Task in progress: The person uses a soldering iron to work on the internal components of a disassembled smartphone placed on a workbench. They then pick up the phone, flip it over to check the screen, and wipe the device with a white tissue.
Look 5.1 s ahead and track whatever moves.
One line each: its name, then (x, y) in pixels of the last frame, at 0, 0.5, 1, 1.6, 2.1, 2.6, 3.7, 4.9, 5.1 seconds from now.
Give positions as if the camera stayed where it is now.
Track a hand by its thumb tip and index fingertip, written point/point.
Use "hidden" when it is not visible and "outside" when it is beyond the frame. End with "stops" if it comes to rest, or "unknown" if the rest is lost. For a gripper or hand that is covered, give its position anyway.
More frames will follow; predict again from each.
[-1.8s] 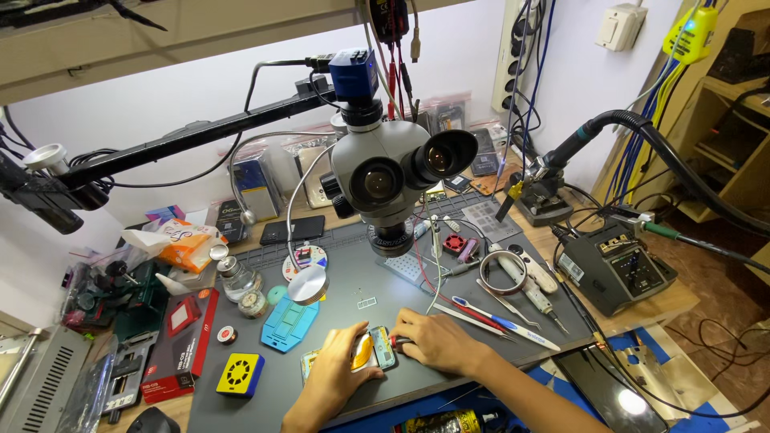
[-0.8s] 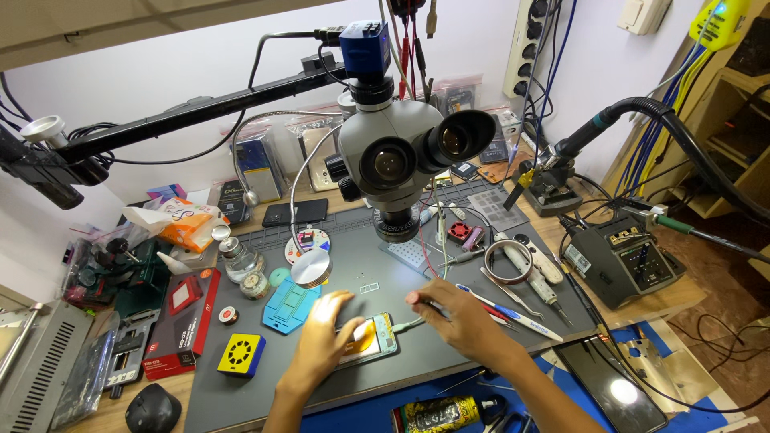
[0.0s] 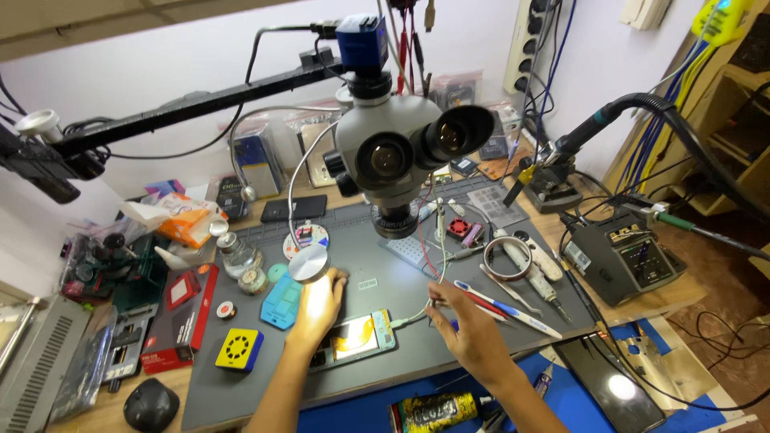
precision screwdriver with red cap: (443, 310) (440, 299) (441, 298) (419, 298) (413, 306) (395, 302) (388, 310) stops
left hand: (341, 279)/(344, 278) (351, 267)/(352, 265) (348, 273)/(348, 273) (372, 322)/(371, 315) (376, 322)/(375, 316) (358, 336)/(354, 318) (343, 282)/(348, 273) (352, 289)/(346, 276) (357, 305)/(352, 294)
right hand: (428, 320)/(431, 287) (434, 312)/(437, 280) (434, 311)/(437, 276) (412, 314)/(453, 273) (401, 322)/(446, 287) (399, 316)/(399, 280) (393, 319)/(382, 294) stops

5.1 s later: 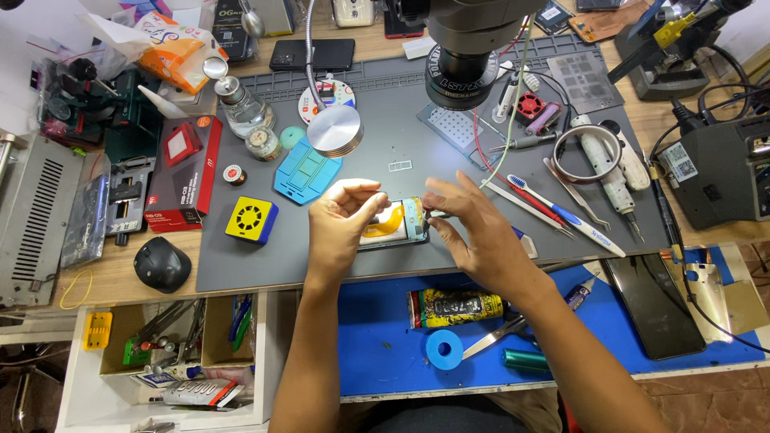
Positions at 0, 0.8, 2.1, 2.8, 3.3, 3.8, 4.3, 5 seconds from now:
precision screwdriver with red cap: (427, 214) (442, 203) (420, 178) stops
left hand: (386, 198)/(380, 185) (373, 218)/(374, 208) (361, 226)/(358, 208) (355, 216)/(357, 202) (374, 158)/(382, 150) (388, 149)/(388, 148) (392, 152)/(389, 149) (372, 172)/(364, 157)
right hand: (427, 221)/(422, 197) (443, 215)/(470, 176) (423, 182)/(424, 145) (416, 183)/(412, 150) (421, 181)/(412, 149) (427, 181)/(415, 147) (424, 181)/(415, 152) (415, 181)/(409, 150)

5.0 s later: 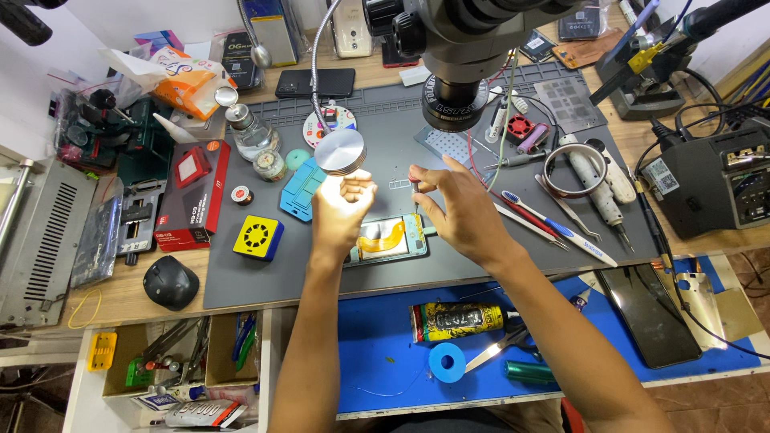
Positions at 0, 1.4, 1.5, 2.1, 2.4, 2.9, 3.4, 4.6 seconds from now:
precision screwdriver with red cap: (416, 190) (445, 201) (444, 202) (441, 206) (445, 205) (427, 210) (425, 210) (424, 216)
left hand: (373, 189)/(366, 175) (403, 240)/(398, 224) (407, 242)/(402, 226) (410, 243)/(404, 228) (409, 237)/(399, 228) (366, 231)/(354, 210) (348, 225)/(341, 207) (392, 177)/(396, 172)
right hand: (415, 196)/(409, 168) (447, 210)/(483, 162) (444, 213)/(477, 165) (443, 219)/(467, 170) (446, 219)/(480, 169) (432, 224)/(433, 186) (431, 224)/(430, 188) (428, 223)/(415, 196)

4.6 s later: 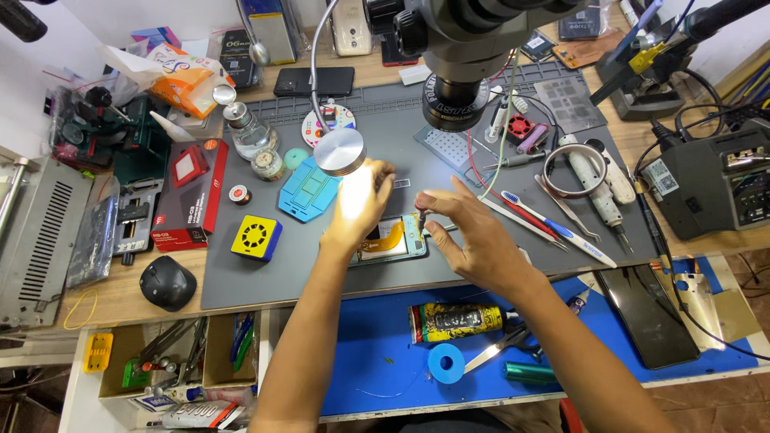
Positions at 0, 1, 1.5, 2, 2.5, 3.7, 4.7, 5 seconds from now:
precision screwdriver with red cap: (422, 216) (423, 216) (448, 201) (447, 204) (425, 201) (434, 210) (425, 201) (423, 202)
left hand: (390, 177)/(395, 172) (389, 175)/(386, 175) (399, 228)/(393, 218) (404, 232)/(395, 220) (355, 227)/(349, 210) (407, 241)/(409, 235) (370, 242)/(359, 217) (349, 240)/(344, 218)
right hand: (426, 223)/(414, 197) (421, 221)/(416, 196) (455, 207)/(484, 166) (451, 213)/(487, 175) (429, 213)/(430, 175) (430, 228)/(461, 177) (428, 212)/(432, 174) (425, 214)/(425, 177)

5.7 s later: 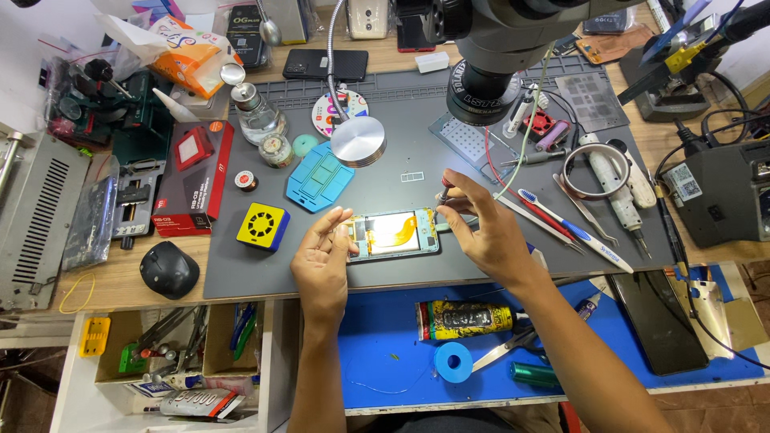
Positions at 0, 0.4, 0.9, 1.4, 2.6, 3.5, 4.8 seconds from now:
left hand: (343, 231)/(342, 211) (312, 227)/(311, 208) (312, 226)/(312, 209) (313, 225)/(314, 209) (317, 225)/(316, 208) (316, 226)/(317, 208) (403, 163)/(401, 162)
right hand: (444, 208)/(450, 169) (445, 209)/(451, 170) (444, 209)/(450, 168) (443, 212)/(447, 172) (437, 212)/(441, 182) (438, 211)/(430, 181) (437, 211)/(440, 184)

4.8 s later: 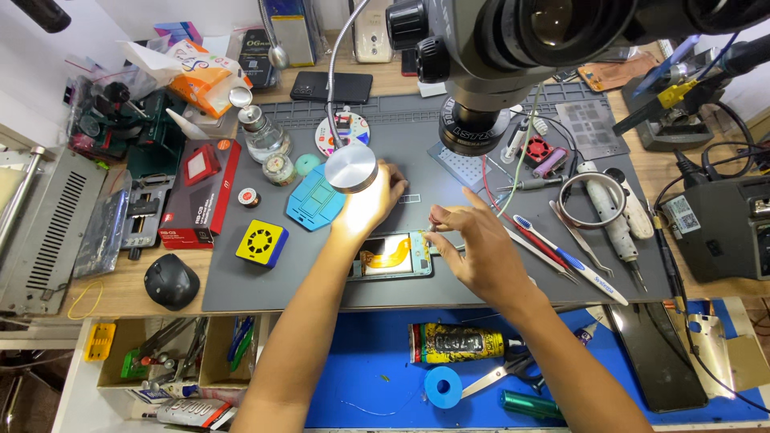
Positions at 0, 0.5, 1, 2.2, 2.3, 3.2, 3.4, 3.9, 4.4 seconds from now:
precision screwdriver with red cap: (432, 226) (432, 226) (457, 221) (365, 247) (359, 249) (352, 253) (344, 258) stops
left hand: (402, 185)/(400, 183) (405, 184)/(402, 185) (385, 210)/(382, 204) (348, 278)/(339, 256) (351, 288)/(340, 242) (312, 251)/(320, 230) (315, 252)/(321, 231) (317, 254)/(324, 234) (315, 256)/(326, 235)
right hand: (428, 236)/(430, 212) (426, 233)/(430, 209) (452, 231)/(486, 191) (364, 262)/(389, 215) (365, 265)/(378, 219) (362, 270)/(349, 232) (351, 270)/(333, 242) stops

